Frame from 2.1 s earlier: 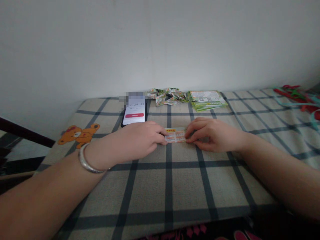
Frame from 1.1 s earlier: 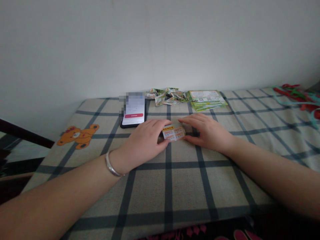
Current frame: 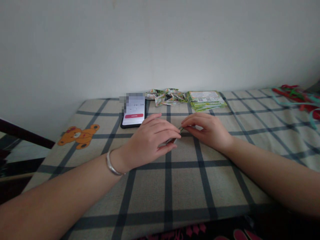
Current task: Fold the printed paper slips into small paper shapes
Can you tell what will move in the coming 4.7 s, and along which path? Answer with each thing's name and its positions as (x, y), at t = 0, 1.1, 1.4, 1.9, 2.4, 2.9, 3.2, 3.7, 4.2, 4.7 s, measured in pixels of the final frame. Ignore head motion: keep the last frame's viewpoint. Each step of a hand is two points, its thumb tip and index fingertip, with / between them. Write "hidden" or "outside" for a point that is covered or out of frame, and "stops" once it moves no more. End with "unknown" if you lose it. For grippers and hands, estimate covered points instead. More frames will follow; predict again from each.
left hand: (176, 144)/(180, 138) (167, 135)/(172, 130) (167, 136)/(170, 132) (169, 141)/(173, 138) (171, 141)/(173, 140) (173, 142)/(173, 142) (173, 142)/(172, 142) (171, 147)/(175, 147) (171, 148)/(175, 150) (169, 145)/(174, 147)
right hand: (186, 127)/(182, 128) (185, 149)/(179, 148) (185, 149)/(179, 149) (189, 146)/(184, 147) (183, 138)/(181, 140) (177, 136)/(176, 136) (177, 136)/(176, 135) (177, 135)/(176, 135) (177, 136)/(176, 136) (178, 136)/(179, 136)

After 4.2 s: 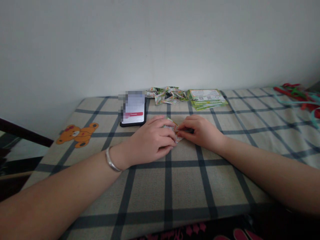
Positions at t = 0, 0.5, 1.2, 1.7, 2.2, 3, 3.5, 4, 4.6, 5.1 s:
right hand: (178, 134)/(178, 134) (179, 134)/(180, 134) (179, 133)/(180, 134) (179, 133)/(179, 131) (182, 139)/(179, 135) (183, 135)/(179, 133) (183, 136)/(179, 135) (184, 140)/(182, 141) (186, 139)/(183, 140) (190, 135)/(188, 136)

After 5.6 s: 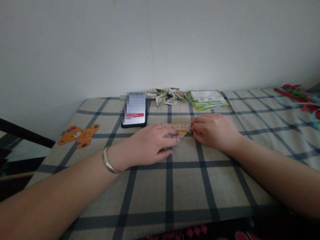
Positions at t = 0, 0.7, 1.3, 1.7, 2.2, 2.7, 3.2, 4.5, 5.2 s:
left hand: (171, 152)/(177, 146) (171, 151)/(178, 146) (175, 143)/(177, 140) (173, 138)/(170, 138) (166, 133)/(172, 131) (172, 136)/(172, 135) (168, 131)/(171, 125) (170, 141)/(176, 138) (170, 141)/(176, 137)
right hand: (194, 131)/(194, 132) (192, 132)/(192, 131) (188, 132)/(188, 132) (184, 137)/(183, 136) (186, 133)/(183, 132) (188, 136)/(182, 135) (190, 128)/(186, 126) (187, 128)/(183, 121) (190, 141)/(184, 135)

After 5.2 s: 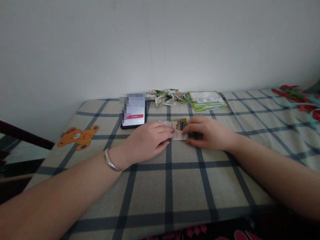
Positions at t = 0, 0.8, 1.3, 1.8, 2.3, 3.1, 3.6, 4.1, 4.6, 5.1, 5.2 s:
left hand: (169, 141)/(175, 138) (170, 147)/(182, 146) (169, 146)/(181, 145) (167, 147)/(179, 144) (169, 147)/(180, 145) (169, 146)/(178, 143) (168, 146)/(179, 142) (168, 146)/(178, 141) (168, 145)/(177, 140) (169, 145)/(176, 143) (169, 145)/(176, 143)
right hand: (188, 141)/(183, 136) (185, 137)/(181, 133) (182, 133)/(183, 133) (178, 133)/(180, 133) (178, 133)/(180, 133) (182, 137)/(179, 134) (181, 136)/(178, 132) (180, 135)/(176, 133) (183, 136)/(178, 135) (182, 140)/(179, 141) (182, 141)/(179, 140)

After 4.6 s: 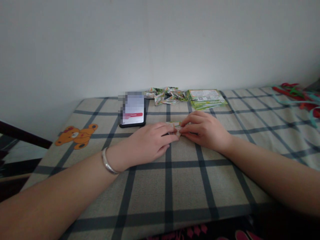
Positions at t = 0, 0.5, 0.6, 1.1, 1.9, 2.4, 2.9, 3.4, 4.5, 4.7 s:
left hand: (169, 144)/(178, 139) (170, 144)/(177, 142) (170, 144)/(176, 142) (170, 144)/(178, 141) (170, 145)/(179, 140) (170, 146)/(179, 140) (168, 145)/(178, 140) (166, 145)/(176, 140) (168, 140)/(172, 134) (167, 137)/(170, 134)
right hand: (184, 134)/(179, 133) (183, 139)/(180, 140) (183, 139)/(179, 139) (188, 132)/(185, 133) (191, 131)/(185, 132) (195, 127)/(188, 129) (194, 126)/(188, 129) (196, 125)/(187, 129) (188, 134)/(181, 132) (186, 140)/(179, 139)

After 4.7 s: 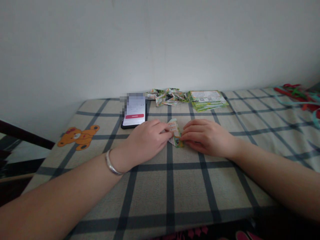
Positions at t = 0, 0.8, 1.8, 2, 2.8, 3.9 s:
folded printed paper slip: (176, 135) (180, 142) (174, 136) (175, 136) (177, 136) (177, 139)
left hand: (168, 138)/(171, 136) (174, 152)/(179, 150) (168, 140)/(173, 137) (169, 140)/(174, 137) (173, 147)/(176, 139) (174, 145)/(170, 142)
right hand: (187, 142)/(180, 141) (189, 140)/(178, 128) (185, 143)/(179, 135) (185, 142)/(180, 139) (183, 144)/(184, 145) (183, 142)/(183, 143)

